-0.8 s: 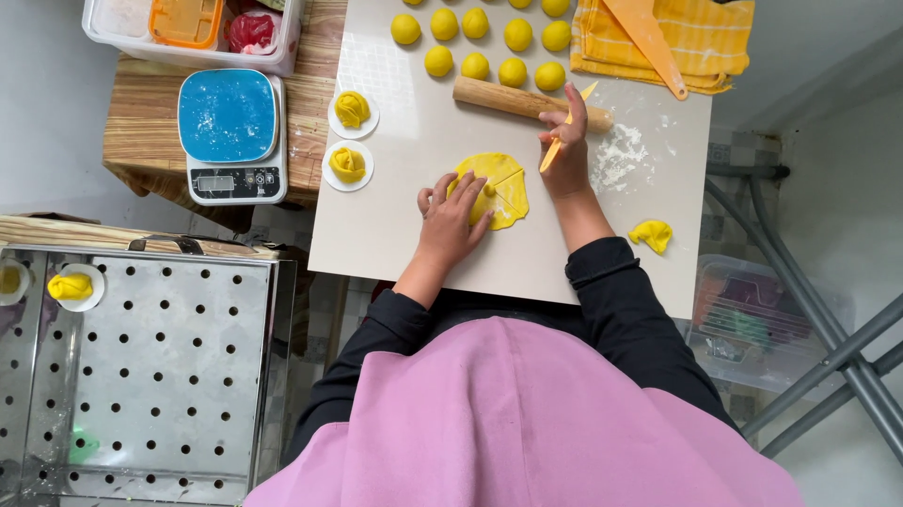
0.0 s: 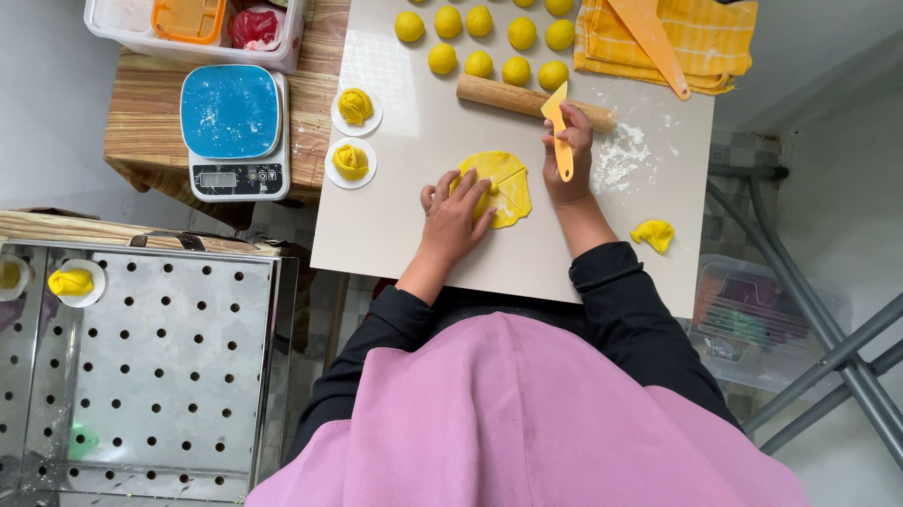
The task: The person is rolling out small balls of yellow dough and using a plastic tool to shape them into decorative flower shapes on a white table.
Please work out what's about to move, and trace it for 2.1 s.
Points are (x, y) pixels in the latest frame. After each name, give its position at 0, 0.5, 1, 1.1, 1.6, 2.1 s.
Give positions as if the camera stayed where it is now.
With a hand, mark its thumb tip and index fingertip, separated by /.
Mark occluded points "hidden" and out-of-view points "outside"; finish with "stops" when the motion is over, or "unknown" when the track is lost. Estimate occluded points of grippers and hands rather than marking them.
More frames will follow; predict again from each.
orange plastic dough cutting tool: (560, 131) (526, 145) (511, 141) (513, 138) (507, 156) (502, 158)
right hand: (543, 140)/(558, 135) (522, 148)/(537, 121) (507, 142)/(518, 133) (507, 143)/(515, 129) (503, 149)/(521, 126) (491, 155)/(505, 141)

